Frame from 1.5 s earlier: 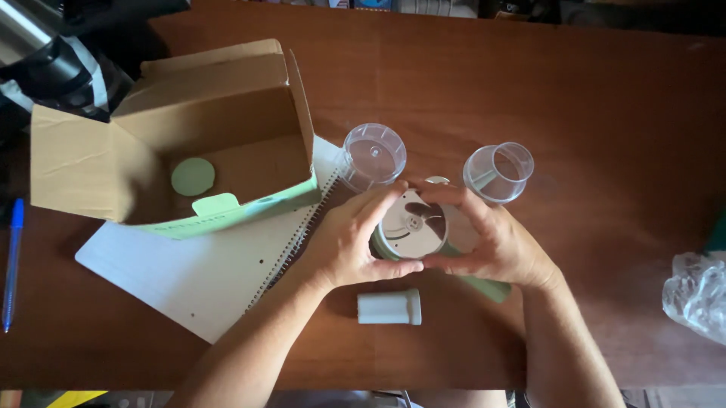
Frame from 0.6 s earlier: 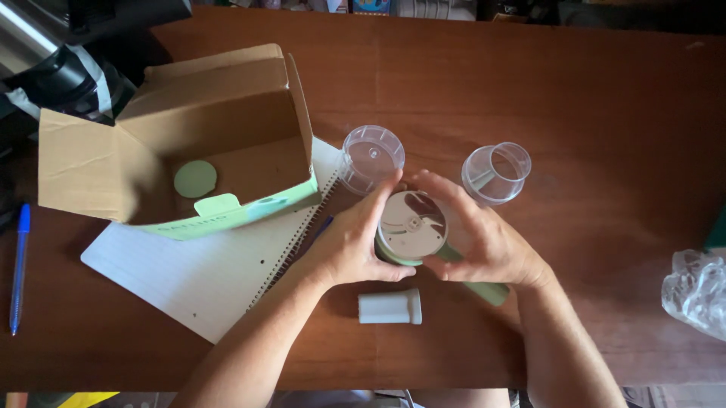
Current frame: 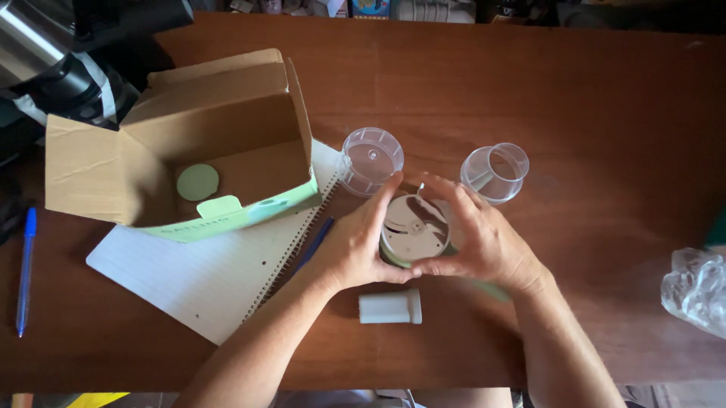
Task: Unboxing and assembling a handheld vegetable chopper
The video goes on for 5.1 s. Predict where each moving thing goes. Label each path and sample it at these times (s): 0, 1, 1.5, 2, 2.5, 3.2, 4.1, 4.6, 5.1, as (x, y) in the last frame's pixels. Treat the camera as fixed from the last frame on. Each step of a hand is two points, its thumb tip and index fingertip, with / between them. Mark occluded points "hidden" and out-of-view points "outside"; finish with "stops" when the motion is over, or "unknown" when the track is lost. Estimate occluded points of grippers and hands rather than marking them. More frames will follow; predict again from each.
green handheld chopper body: (414, 238) (415, 246) (414, 250) (401, 251) (420, 225) (473, 178) (472, 193) (451, 172) (433, 188)
clear tapered chopper cover: (495, 173) (427, 236) (412, 249) (434, 249) (515, 233) (587, 175) (597, 193) (569, 171) (528, 179)
left hand: (420, 273)/(397, 173) (410, 289)/(410, 200) (412, 289)/(408, 201) (413, 296)/(403, 196) (443, 289)/(405, 161) (483, 240)/(489, 139) (492, 255)/(486, 156) (466, 217)/(447, 101) (415, 158)/(417, 85)
right hand: (414, 277)/(429, 177) (438, 268)/(422, 204) (411, 281)/(390, 212) (451, 274)/(427, 219) (515, 273)/(506, 189) (614, 184)/(568, 91) (626, 197)/(559, 109) (611, 211)/(556, 75) (583, 140)/(513, 114)

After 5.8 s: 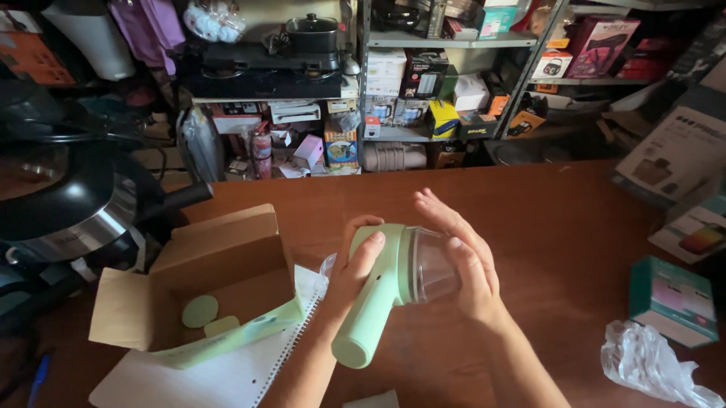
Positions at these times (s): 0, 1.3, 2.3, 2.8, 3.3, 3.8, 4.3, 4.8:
green handheld chopper body: (380, 274) (395, 254) (388, 255) (382, 252) (386, 252) (402, 269) (399, 267) (390, 255)
clear tapered chopper cover: (433, 265) (445, 260) (434, 267) (432, 254) (437, 261) (452, 282) (449, 284) (437, 254)
left hand: (387, 238)/(388, 224) (413, 266)/(386, 225) (393, 242)/(384, 217) (386, 239)/(373, 214) (394, 248)/(385, 221) (391, 248)/(409, 235) (394, 242)/(407, 234) (397, 254)/(384, 222)
right hand: (454, 239)/(416, 206) (456, 222)/(422, 212) (433, 246)/(404, 228) (408, 296)/(412, 218) (462, 277)/(420, 222) (472, 234)/(424, 234) (469, 234)/(427, 234) (444, 242)/(420, 214)

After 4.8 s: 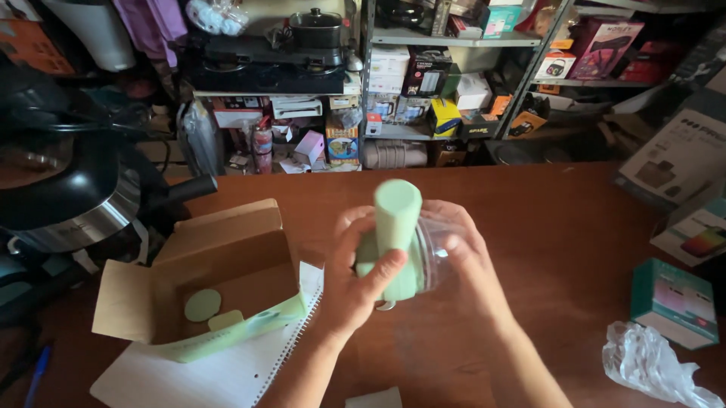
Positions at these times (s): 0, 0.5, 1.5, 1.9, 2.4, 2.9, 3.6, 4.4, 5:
green handheld chopper body: (392, 252) (389, 254) (375, 252) (417, 252) (515, 233) (454, 183) (445, 189) (482, 199) (482, 202)
clear tapered chopper cover: (440, 252) (437, 255) (437, 237) (428, 208) (468, 203) (400, 177) (388, 174) (428, 196) (423, 198)
left hand: (400, 251)/(387, 218) (390, 242)/(385, 225) (380, 275)/(375, 233) (362, 233)/(373, 202) (424, 285)/(429, 279) (435, 264)/(438, 234) (363, 229)/(339, 189) (322, 224)/(343, 181) (307, 227)/(335, 182)
right hand: (448, 239)/(423, 211) (431, 242)/(423, 223) (471, 254)/(463, 190) (427, 295)/(435, 200) (545, 260)/(515, 170) (437, 235)/(423, 229) (460, 221)/(425, 242) (471, 226)/(445, 249) (477, 229)/(446, 252)

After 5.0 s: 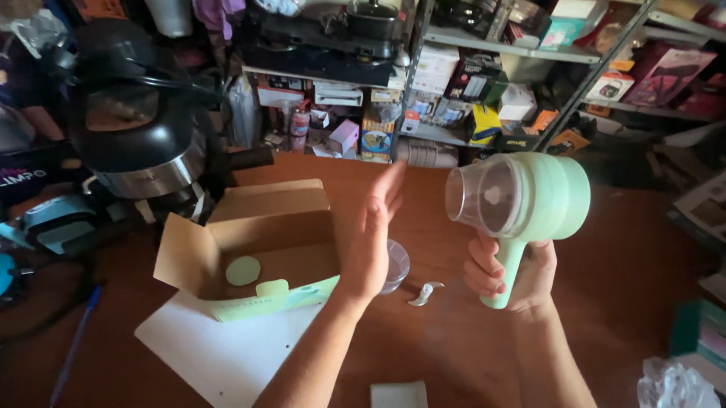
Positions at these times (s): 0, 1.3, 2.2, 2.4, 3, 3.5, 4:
green handheld chopper body: (544, 206) (482, 293) (515, 349) (509, 345) (501, 347) (516, 360) (513, 404)
clear tapered chopper cover: (481, 195) (434, 292) (495, 338) (489, 334) (477, 329) (468, 343) (442, 394)
round green cap: (243, 270) (243, 270) (243, 270) (243, 270) (283, 305) (343, 358) outside
open green cardboard box: (264, 255) (264, 255) (253, 305) (264, 295) stops
left hand: (373, 203)/(399, 164) (379, 309)/(382, 247) (270, 363)/(282, 359) (256, 336)/(268, 314) (250, 283)/(253, 283) (347, 402)/(332, 336) outside
right hand: (534, 234)/(497, 252) (500, 318)/(472, 335) (495, 399)/(494, 395) (491, 394)/(492, 394) (484, 386)/(485, 391) (472, 401)/outside outside

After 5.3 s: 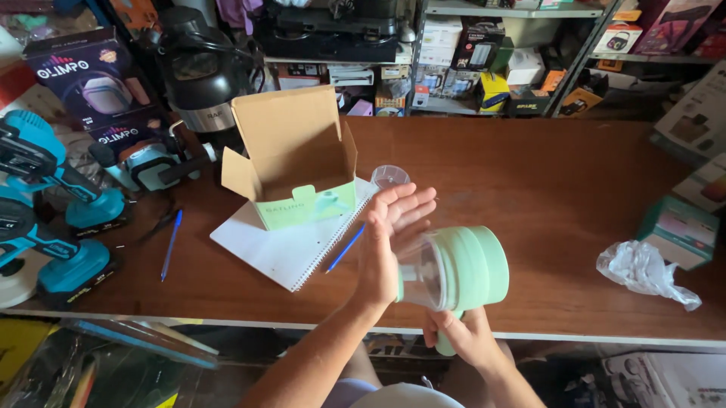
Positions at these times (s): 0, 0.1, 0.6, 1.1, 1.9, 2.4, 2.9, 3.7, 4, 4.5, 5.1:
green handheld chopper body: (471, 272) (469, 264) (434, 277) (484, 245) (497, 242) (496, 245) (497, 244) (469, 242) (461, 246) stops
clear tapered chopper cover: (421, 273) (432, 267) (426, 262) (446, 234) (457, 229) (460, 236) (459, 237) (426, 237) (418, 246) stops
round green cap: (399, 283) (405, 273) (428, 254) (425, 230) (437, 225) (435, 234) (432, 235) (403, 243) (393, 256) (394, 263) (398, 260)
left hand: (372, 214)/(414, 189) (379, 211)/(412, 187) (439, 285)/(446, 228) (415, 249)/(412, 213) (416, 248)/(430, 221) (410, 249)/(426, 225) (411, 251)/(426, 223) (433, 278)/(421, 209) (441, 278)/(432, 213) (439, 278)/(434, 218) (444, 283)/(434, 208)
right hand: (434, 308)/(434, 329) (432, 304)/(434, 321) (437, 297)/(425, 311) (481, 276)/(439, 279) (485, 269)/(461, 282) (480, 264)/(459, 283) (479, 265)/(458, 284) (470, 271)/(434, 283) (462, 276)/(439, 303) (464, 273)/(426, 291) (461, 272)/(423, 298)

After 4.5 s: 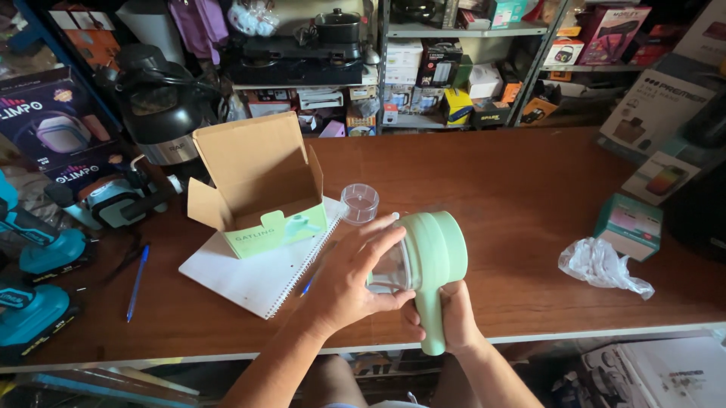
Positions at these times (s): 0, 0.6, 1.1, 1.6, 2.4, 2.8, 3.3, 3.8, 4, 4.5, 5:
green handheld chopper body: (433, 256) (437, 255) (438, 263) (451, 258) (403, 242) (420, 225) (422, 204) (417, 207) (415, 215) (406, 218) (407, 214)
clear tapered chopper cover: (390, 262) (393, 260) (389, 265) (443, 269) (413, 220) (452, 211) (455, 196) hidden hidden hidden hidden
round green cap: (369, 277) (371, 274) (367, 271) (466, 293) (425, 206) (466, 208) hidden hidden hidden hidden hidden
white plastic food pusher: (385, 286) (385, 286) (385, 286) (385, 286) (385, 286) (385, 286) (377, 273) (382, 194) (403, 151) (432, 155) (458, 154)
left hand: (411, 288)/(399, 230) (416, 292)/(398, 220) (414, 308)/(392, 224) (440, 319)/(421, 229) (411, 268)/(379, 217) (392, 293)/(372, 252) (375, 303)/(375, 280) (378, 256)/(355, 217) (386, 217)/(370, 174) (395, 204)/(413, 165) (389, 217)/(407, 191)
right hand: (437, 281)/(402, 302) (434, 280)/(399, 309) (405, 265)/(378, 293) (410, 259)/(384, 286) (427, 283)/(426, 265) (420, 258)/(420, 252) (431, 232)/(420, 229) (437, 236)/(417, 234) (441, 237)/(418, 246) (436, 237)/(404, 246) (437, 233)/(404, 243)

